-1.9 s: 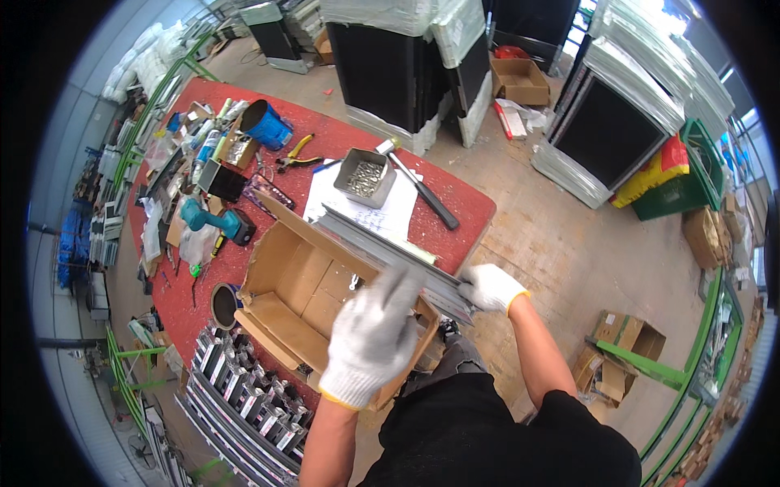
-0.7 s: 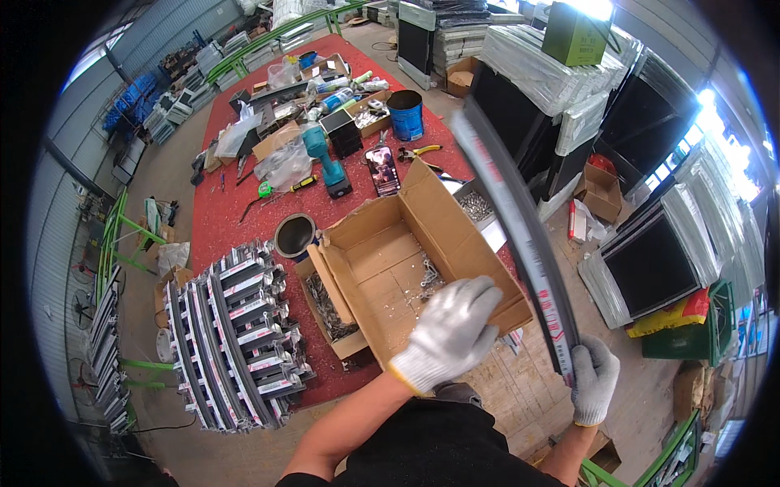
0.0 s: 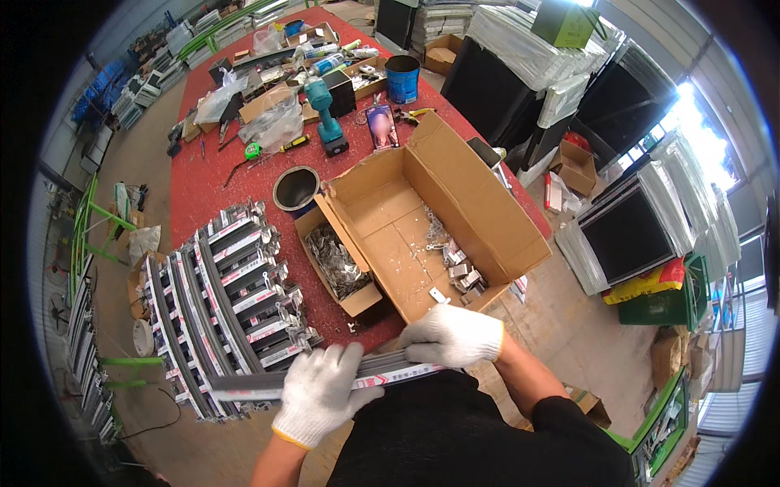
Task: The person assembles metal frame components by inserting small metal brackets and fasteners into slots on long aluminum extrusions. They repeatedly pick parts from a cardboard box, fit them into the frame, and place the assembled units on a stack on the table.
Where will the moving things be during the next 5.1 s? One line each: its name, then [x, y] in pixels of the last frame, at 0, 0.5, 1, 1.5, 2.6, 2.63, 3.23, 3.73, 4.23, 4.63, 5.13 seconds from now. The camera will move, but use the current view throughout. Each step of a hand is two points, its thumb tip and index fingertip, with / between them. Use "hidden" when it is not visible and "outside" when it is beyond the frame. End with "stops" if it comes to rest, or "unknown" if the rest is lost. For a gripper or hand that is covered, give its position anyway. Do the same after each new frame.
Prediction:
long gray aluminum extrusion: [335, 377] [321, 386] [320, 389] [335, 377] [339, 376] [339, 375] [325, 373] [320, 382] [308, 374] [289, 382] [299, 391]
metal corner bracket: hidden hidden [416, 228] [406, 224] [347, 286] [347, 286] [329, 298] [313, 305] [304, 314] [299, 319] [319, 337]
left hand: [377, 395]/[356, 355] [330, 395]/[317, 382] [318, 389]/[330, 396] [333, 381]/[344, 391] [327, 373]/[356, 375] [327, 372]/[356, 374] [317, 369]/[342, 375] [319, 382]/[331, 384] [310, 382]/[313, 383] [290, 384]/[292, 384] [306, 397]/[300, 393]
right hand: [409, 352]/[406, 349] [431, 231]/[434, 233] [425, 225]/[431, 222] [404, 222]/[401, 215] [348, 292]/[341, 269] [348, 293]/[341, 269] [329, 313]/[323, 283] [320, 312]/[312, 290] [332, 316]/[317, 294] [382, 335]/[374, 320] [360, 302]/[354, 293]

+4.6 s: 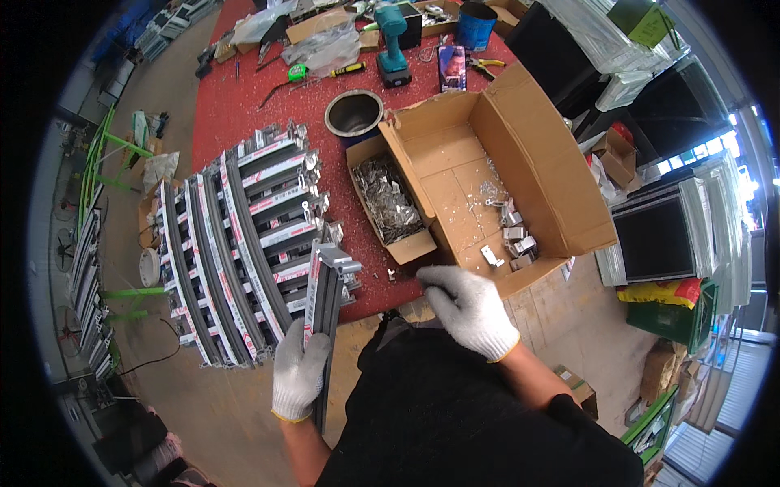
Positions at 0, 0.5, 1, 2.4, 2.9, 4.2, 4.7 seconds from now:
long gray aluminum extrusion: [318, 331] [327, 341] [324, 352] [327, 356] [332, 347] [360, 324] [368, 324]
metal corner bracket: [339, 259] [356, 282] [343, 296] [350, 299] [357, 292] [405, 269] [419, 273]
small flat metal plate: hidden hidden hidden hidden [378, 188] [427, 219] [413, 224]
left hand: [320, 334]/[319, 333] [334, 349]/[325, 343] [330, 358]/[322, 346] [334, 366]/[325, 352] [337, 362]/[329, 349] [366, 341]/[353, 317] [377, 343]/[360, 321]
right hand: [432, 289]/[426, 272] [406, 249]/[401, 238] [383, 205]/[385, 206] [368, 179]/[376, 179] [381, 187]/[379, 193] [440, 227]/[431, 219] [429, 231]/[426, 220]

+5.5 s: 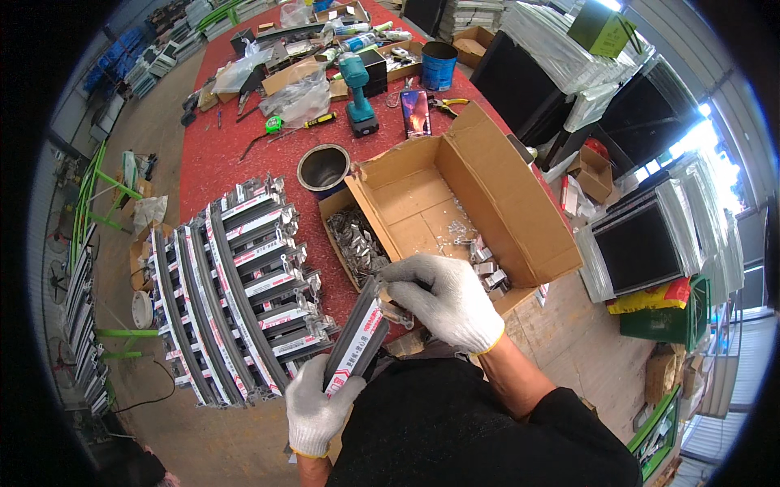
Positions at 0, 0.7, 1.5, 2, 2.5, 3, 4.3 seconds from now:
long gray aluminum extrusion: [346, 362] [354, 357] [359, 370] [344, 357] [307, 376] [303, 386] [319, 379]
metal corner bracket: [396, 315] [403, 310] [409, 324] [390, 307] [329, 315] [323, 325] [338, 326]
left hand: [358, 383]/[331, 362] [367, 382]/[342, 359] [368, 392]/[348, 368] [352, 381]/[333, 362] [316, 388]/[301, 374] [309, 397]/[295, 384] [326, 393]/[311, 382]
right hand: [394, 289]/[387, 275] [392, 276]/[380, 276] [387, 296]/[377, 290] [383, 301]/[373, 280] [395, 338]/[391, 333] [378, 323]/[383, 321] [373, 333]/[376, 330]

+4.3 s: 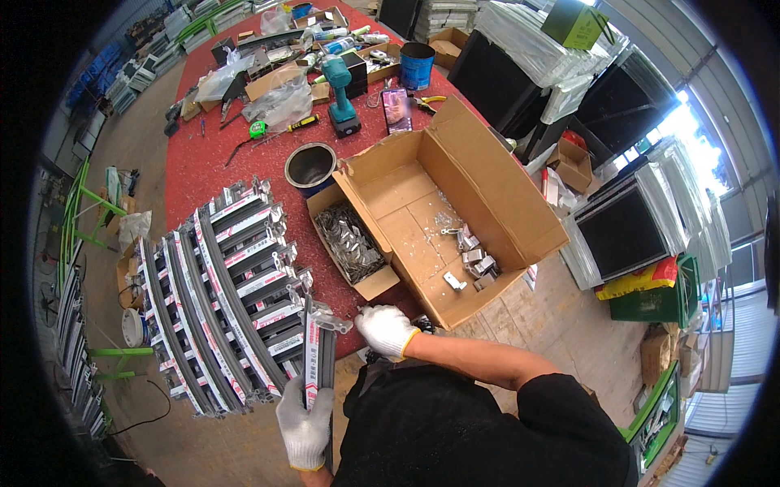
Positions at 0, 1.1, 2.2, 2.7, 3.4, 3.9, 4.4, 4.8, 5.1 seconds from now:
long gray aluminum extrusion: [317, 377] [324, 368] [327, 370] [326, 372] [348, 372] [355, 371] [353, 367] [352, 364] [263, 311]
metal corner bracket: [333, 321] [340, 316] [344, 318] [343, 320] [383, 324] [398, 327] [393, 326] [398, 314] [265, 191]
small flat metal plate: hidden hidden hidden hidden [389, 277] [375, 289] [367, 289] hidden hidden
left hand: [325, 391]/[308, 381] [334, 385]/[318, 379] [337, 385]/[321, 380] [336, 389]/[320, 380] [356, 390]/[336, 371] [368, 392]/[344, 375] [362, 392]/[340, 371] [361, 383]/[338, 369] [261, 291]/[265, 304]
right hand: [367, 330]/[370, 327] [369, 333]/[371, 328] [367, 343]/[370, 339] [360, 335]/[358, 325] [395, 280]/[389, 270] [382, 289]/[378, 277] [378, 296]/[369, 287] [391, 246]/[364, 251] [360, 289]/[346, 285]

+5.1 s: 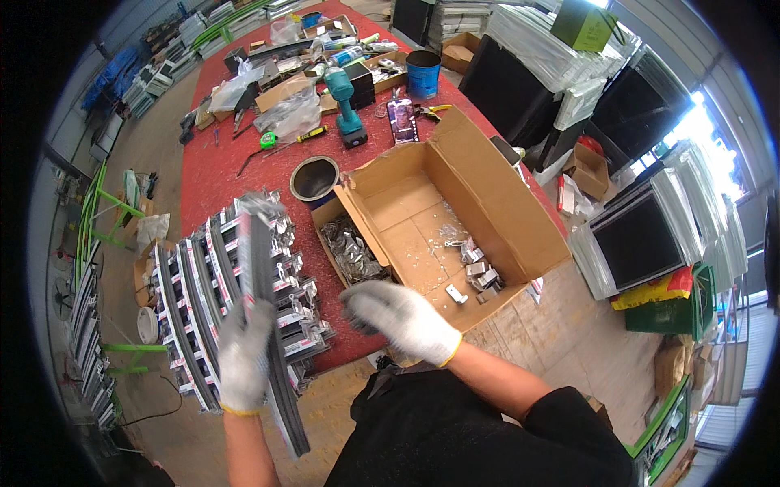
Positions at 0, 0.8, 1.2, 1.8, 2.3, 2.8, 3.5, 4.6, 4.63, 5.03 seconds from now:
long gray aluminum extrusion: [263, 319] [314, 362] [337, 384] [353, 374] [345, 370] [353, 365] [355, 374] [356, 370] stops
metal corner bracket: [266, 207] [435, 337] [251, 460] hidden hidden hidden hidden hidden hidden hidden
metal corner bracket: hidden hidden hidden hidden [438, 233] [416, 253] [386, 268] [378, 275] stops
white and pink film scrap: hidden hidden hidden hidden hidden [380, 260] [330, 302] stops
left hand: [260, 301]/[267, 313] [271, 412]/[268, 398] [356, 400]/[337, 377] [356, 393]/[347, 388] [349, 384]/[342, 380] [354, 383]/[346, 376] [360, 388]/[347, 378] [358, 386]/[348, 377] stops
right hand: [355, 302]/[343, 297] [363, 368]/[346, 348] [371, 393]/[363, 383] [447, 244]/[447, 238] [444, 237]/[449, 234] [417, 258]/[412, 241] [389, 273]/[389, 258] [381, 280]/[379, 266] stops

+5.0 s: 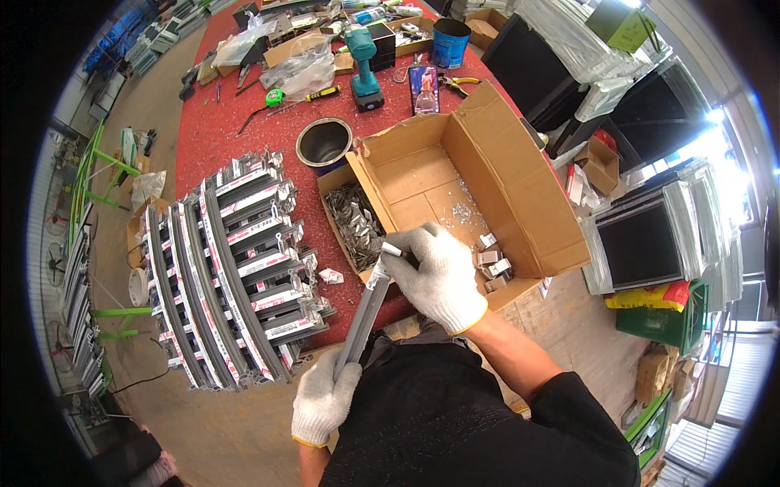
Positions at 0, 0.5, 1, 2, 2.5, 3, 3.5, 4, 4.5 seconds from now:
long gray aluminum extrusion: [352, 348] [352, 346] [348, 352] [333, 358] [309, 355] [303, 364] [303, 363] [308, 358] [309, 361]
metal corner bracket: [389, 252] [390, 249] [377, 256] [341, 272] [326, 279] [302, 289] [296, 294] [301, 290] [303, 289]
left hand: [354, 366]/[345, 354] [353, 364]/[342, 352] [351, 366]/[342, 353] [341, 369]/[331, 360] [316, 373]/[311, 369] [305, 382]/[304, 377] [305, 377]/[310, 384] [312, 375]/[315, 381] [312, 374]/[316, 380]
right hand: [390, 257]/[389, 244] [388, 255]/[391, 239] [379, 263]/[382, 248] [363, 280]/[358, 274] [393, 333]/[386, 322] [372, 247]/[372, 240] [358, 218]/[362, 213] [351, 212]/[357, 211] [365, 238]/[370, 241]

